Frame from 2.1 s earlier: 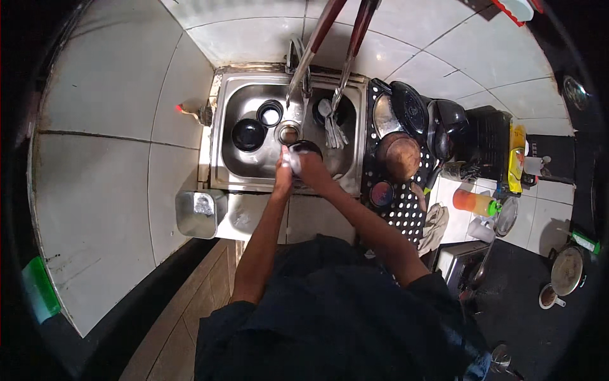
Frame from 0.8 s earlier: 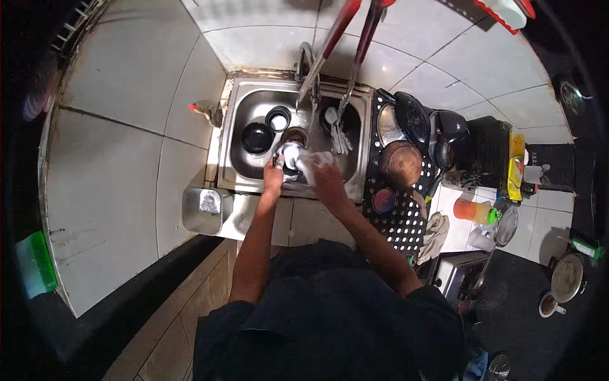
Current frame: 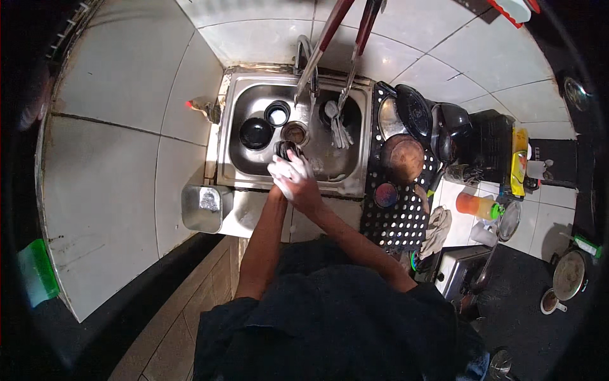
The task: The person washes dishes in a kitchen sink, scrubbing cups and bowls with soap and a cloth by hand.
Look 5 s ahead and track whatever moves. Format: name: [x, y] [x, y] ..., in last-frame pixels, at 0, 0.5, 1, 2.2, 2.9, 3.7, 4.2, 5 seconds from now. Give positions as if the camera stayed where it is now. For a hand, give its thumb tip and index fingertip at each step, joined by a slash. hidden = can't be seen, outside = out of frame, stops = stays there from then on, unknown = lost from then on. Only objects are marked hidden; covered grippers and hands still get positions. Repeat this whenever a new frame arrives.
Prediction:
soapy dish cloth: [289, 170] [285, 149] [310, 160] [312, 161] [292, 156] [308, 169] [335, 187] [342, 186]
small black bowl: [286, 154] [276, 172] [293, 164] [299, 178] [299, 182] [289, 163] [313, 154] [316, 159]
left hand: [295, 160]/[297, 150] [288, 170]/[290, 162] [279, 153]/[279, 147] [291, 166]/[305, 162] [283, 168]/[300, 160] [264, 153]/[279, 146] [316, 162]/[305, 140] [263, 139]/[254, 131]
right hand: [279, 180]/[274, 172] [279, 157]/[271, 148] [306, 163]/[299, 157] [306, 171]/[307, 158] [291, 164]/[290, 156] [304, 177]/[308, 166] [331, 190]/[328, 181] [343, 188]/[335, 177]

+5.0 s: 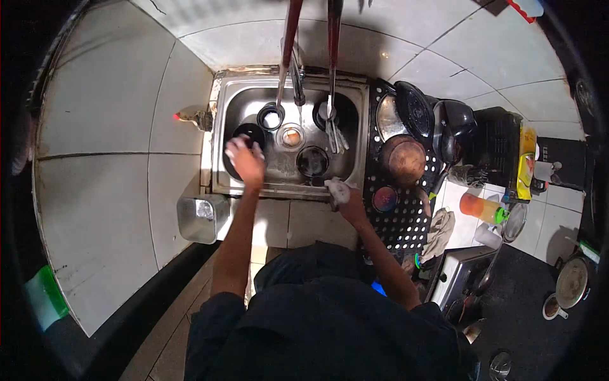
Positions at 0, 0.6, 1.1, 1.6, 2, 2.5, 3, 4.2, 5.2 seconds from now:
soapy dish cloth: [337, 191] [334, 192] [331, 197] [336, 201] [336, 203] [338, 204] [322, 187] [279, 171] [285, 169]
small black bowl: [249, 137] [250, 142] [261, 128] [292, 135] [289, 139] [289, 134] [273, 157] [288, 160] [272, 183]
left hand: [254, 145]/[245, 138] [237, 134]/[234, 130] [243, 130]/[239, 126] [286, 143]/[282, 143] [295, 143]/[301, 141] [292, 139]/[300, 135] [266, 166]/[256, 144] [265, 167]/[276, 156] [281, 185]/[273, 167]
right hand: [338, 193]/[329, 182] [332, 194]/[326, 184] [330, 198]/[323, 188] [336, 205]/[329, 193] [335, 203]/[332, 196] [334, 207]/[332, 196] [319, 189]/[322, 179] [273, 174]/[270, 168] [278, 167]/[272, 171]

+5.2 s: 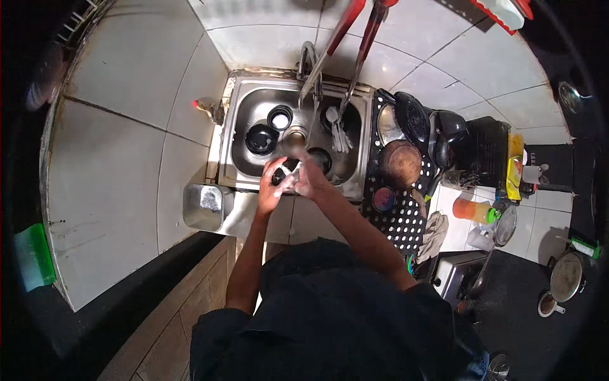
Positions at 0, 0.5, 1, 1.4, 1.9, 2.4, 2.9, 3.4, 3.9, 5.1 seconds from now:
soapy dish cloth: [299, 162] [294, 163] [302, 158] [298, 159] [285, 159] [285, 144] [285, 156] [304, 141] [309, 139] [292, 172]
small black bowl: [285, 173] [285, 155] [280, 157] [288, 174] [288, 176] [283, 176] [277, 174] [288, 174] [292, 165] [290, 155]
left hand: [295, 176]/[288, 158] [276, 167]/[278, 141] [272, 158]/[268, 146] [283, 168]/[287, 160] [288, 167]/[291, 159] [293, 179]/[301, 170] [286, 163]/[286, 151] [269, 152]/[281, 151] [269, 146]/[285, 144] [276, 144]/[290, 152]
right hand: [293, 159]/[286, 163] [291, 172]/[287, 164] [301, 162]/[302, 148] [293, 168]/[292, 151] [284, 174]/[282, 156] [285, 146]/[288, 145] [285, 162]/[290, 147] [299, 150]/[301, 148] [302, 162]/[301, 150] [296, 175]/[294, 167]

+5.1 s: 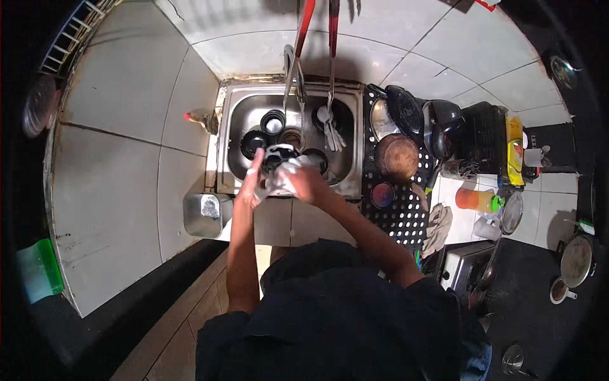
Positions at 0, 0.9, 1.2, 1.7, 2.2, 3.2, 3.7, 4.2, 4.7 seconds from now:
soapy dish cloth: [284, 176] [342, 189] [335, 190] [330, 188] [334, 189] [338, 195] [333, 194] [337, 197] [304, 169]
small black bowl: [279, 160] [318, 161] stops
small black bowl: [253, 144] [253, 144] [253, 144] [253, 144] [257, 149] [296, 138] [288, 142] [295, 147] [283, 167]
left hand: [266, 151]/[282, 157] [303, 165]/[301, 164] [303, 168]/[299, 166] [264, 149]/[253, 143] [244, 146]/[239, 148] [288, 146]/[285, 143] [293, 150]/[301, 146] [287, 155]/[280, 146] [275, 163]/[270, 155]
right hand: [288, 179]/[285, 172] [347, 203]/[347, 186] [340, 199]/[342, 186] [339, 200]/[338, 185] [339, 200]/[341, 184] [342, 210]/[345, 189] [339, 210]/[340, 191] [337, 202]/[342, 187] [307, 178]/[305, 160]

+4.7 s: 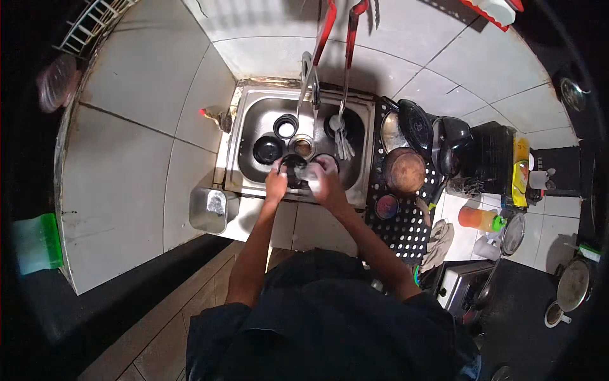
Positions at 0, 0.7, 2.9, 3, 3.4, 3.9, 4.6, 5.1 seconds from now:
soapy dish cloth: [313, 174] [300, 174] [306, 157] [305, 157] [298, 170] [296, 180] [307, 170] [322, 159]
left hand: [285, 166]/[281, 158] [285, 154]/[298, 161] [307, 178]/[299, 157] [293, 160]/[292, 148] [282, 161]/[288, 152] [284, 164]/[288, 155] [281, 169]/[292, 157] [282, 171]/[285, 158]
right hand: [315, 184]/[315, 166] [299, 187]/[300, 174] [306, 149]/[297, 155] [293, 163]/[297, 155] [293, 180]/[291, 173] [297, 192]/[294, 186] [305, 165]/[304, 164] [317, 170]/[317, 159]

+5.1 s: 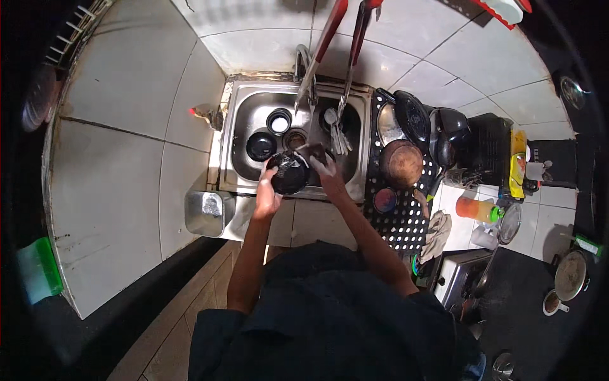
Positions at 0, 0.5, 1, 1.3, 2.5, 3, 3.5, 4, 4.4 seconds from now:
soapy dish cloth: [316, 155] [291, 168] [298, 161] [318, 163] [294, 174] [300, 173] [306, 163] [295, 157] [289, 170]
small black bowl: [288, 172] [273, 162] [278, 174] [278, 163] [303, 164] [293, 162] [294, 181] [278, 171] [265, 169]
left hand: [276, 169]/[278, 156] [279, 168]/[281, 161] [281, 165]/[285, 156] [268, 154]/[261, 148] [284, 160]/[291, 154] [279, 157]/[279, 151] [292, 175]/[293, 168] [284, 167]/[291, 160] [268, 168]/[268, 161]
right hand: [312, 166]/[311, 155] [289, 179]/[287, 161] [291, 172]/[291, 169] [308, 169]/[311, 156] [293, 188]/[293, 181] [296, 181]/[297, 176] [305, 170]/[304, 160] [294, 167]/[291, 153] [286, 179]/[283, 173]

